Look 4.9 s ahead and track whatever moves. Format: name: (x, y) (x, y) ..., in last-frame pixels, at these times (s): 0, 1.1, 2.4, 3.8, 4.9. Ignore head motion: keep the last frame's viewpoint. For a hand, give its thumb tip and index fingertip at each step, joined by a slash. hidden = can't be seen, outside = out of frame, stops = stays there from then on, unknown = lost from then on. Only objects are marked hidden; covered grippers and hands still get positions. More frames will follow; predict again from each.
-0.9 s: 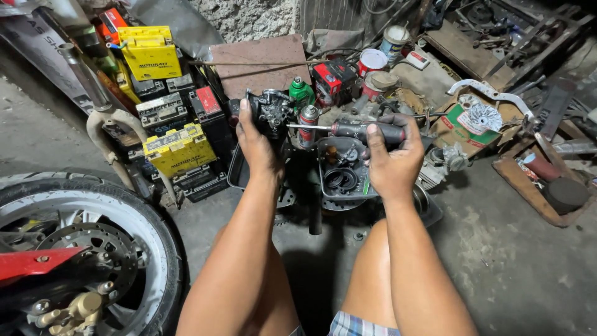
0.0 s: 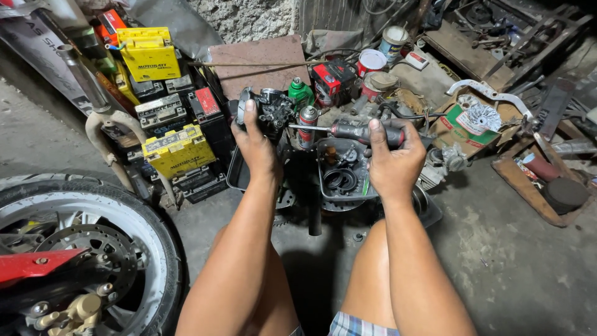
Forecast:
black and silver carburetor: (267, 109) (264, 108) (255, 111) (263, 105) (255, 105)
left hand: (252, 106)/(242, 113) (261, 106)/(238, 109) (225, 94)/(241, 97) (273, 113)/(233, 106) (255, 110)/(218, 107)
right hand: (375, 121)/(376, 128) (358, 135)/(378, 115) (390, 124)/(390, 125) (379, 122)/(385, 128) (367, 131)/(371, 121)

